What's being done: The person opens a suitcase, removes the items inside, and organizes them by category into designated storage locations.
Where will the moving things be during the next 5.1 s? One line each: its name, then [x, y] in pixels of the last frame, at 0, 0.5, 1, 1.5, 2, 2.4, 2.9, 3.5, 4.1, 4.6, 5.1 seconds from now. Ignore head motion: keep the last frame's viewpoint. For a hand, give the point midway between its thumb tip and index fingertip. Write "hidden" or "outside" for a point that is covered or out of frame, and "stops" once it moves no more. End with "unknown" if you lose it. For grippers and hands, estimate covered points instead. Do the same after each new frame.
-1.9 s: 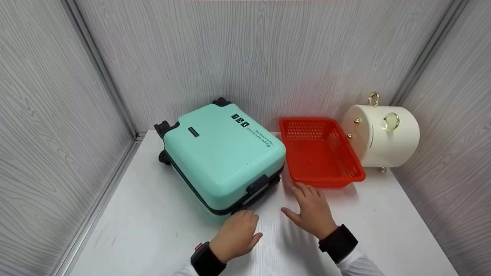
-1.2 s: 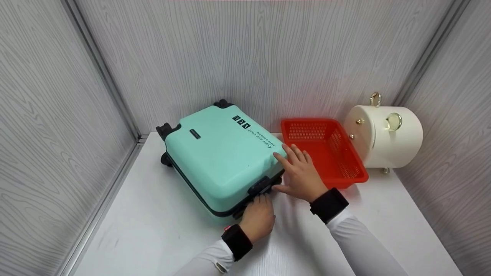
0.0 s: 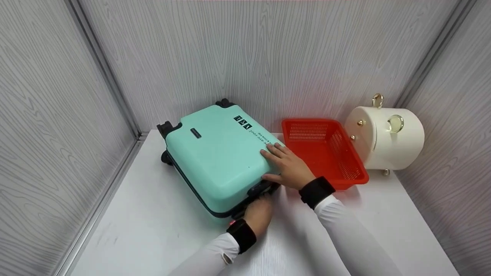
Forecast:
mint green suitcase: [224, 159] [227, 162] [230, 166] [234, 169] [234, 166] [228, 159] [226, 154] stops
left hand: [263, 198] [259, 207] [254, 220] [251, 229] [242, 228] [235, 218] [232, 209] [231, 207] [227, 208] stops
right hand: [259, 160] [260, 168] [258, 178] [256, 186] [254, 187] [250, 181] [277, 170] [276, 178] [273, 176] [273, 179] [277, 195]

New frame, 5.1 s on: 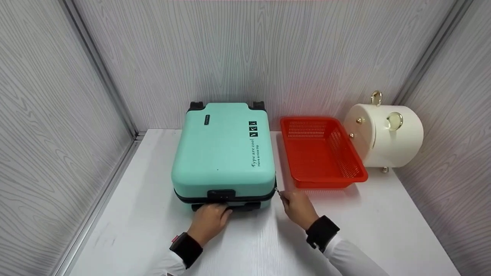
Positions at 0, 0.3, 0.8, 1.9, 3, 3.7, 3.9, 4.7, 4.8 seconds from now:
left hand: [225, 208] [226, 207] [227, 206] [233, 209] [231, 209] [204, 210] [195, 211] [175, 208] [173, 207]
right hand: [277, 194] [268, 206] [248, 206] [246, 171] stops

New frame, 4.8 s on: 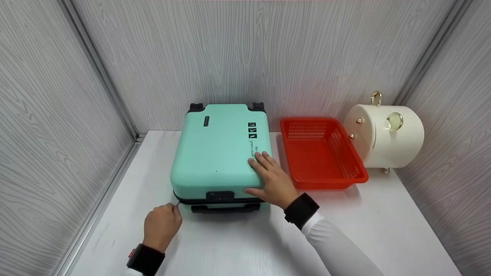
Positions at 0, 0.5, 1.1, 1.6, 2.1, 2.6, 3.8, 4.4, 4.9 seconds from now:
left hand: [172, 208] [166, 192] [170, 178] [169, 164] [181, 149] [180, 151] [189, 177] [158, 135] [165, 130]
right hand: [244, 171] [244, 171] [243, 171] [246, 170] [257, 177] [261, 174] [275, 162] [259, 200] [245, 215]

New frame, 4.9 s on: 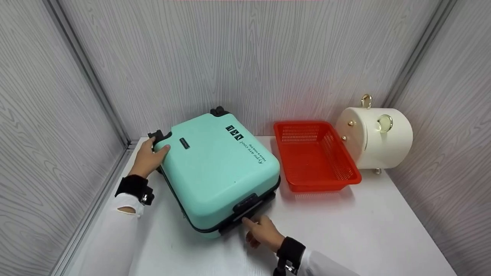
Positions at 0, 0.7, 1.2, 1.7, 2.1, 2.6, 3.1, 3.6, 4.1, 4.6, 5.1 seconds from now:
left hand: [158, 137] [156, 143] [152, 159] [159, 182] [165, 189] [222, 221] [232, 228] [233, 223] [226, 231] [214, 231] [179, 228]
right hand: [240, 221] [240, 213] [256, 197] [270, 183] [274, 187] [262, 179] [247, 190] stops

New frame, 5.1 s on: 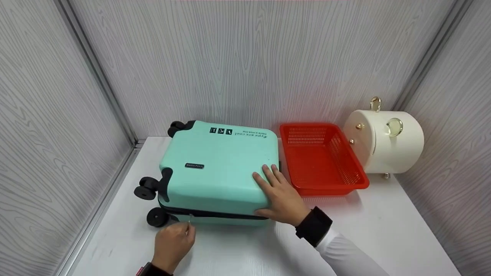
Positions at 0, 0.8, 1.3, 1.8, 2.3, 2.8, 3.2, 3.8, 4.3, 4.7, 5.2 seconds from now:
left hand: [183, 228] [149, 204] [129, 181] [157, 179] [163, 190] [176, 206] [188, 214] [179, 180] [147, 153] [149, 153] [149, 160]

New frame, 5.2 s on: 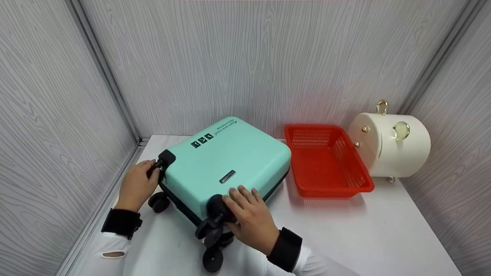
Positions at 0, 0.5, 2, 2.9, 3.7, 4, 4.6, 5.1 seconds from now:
mint green suitcase: [225, 175] [228, 173] [234, 169] stops
left hand: [153, 161] [162, 175] [266, 222] [261, 220] [238, 220] [221, 220] [186, 219] [175, 199]
right hand: [221, 206] [249, 193] [260, 180] [266, 179] stops

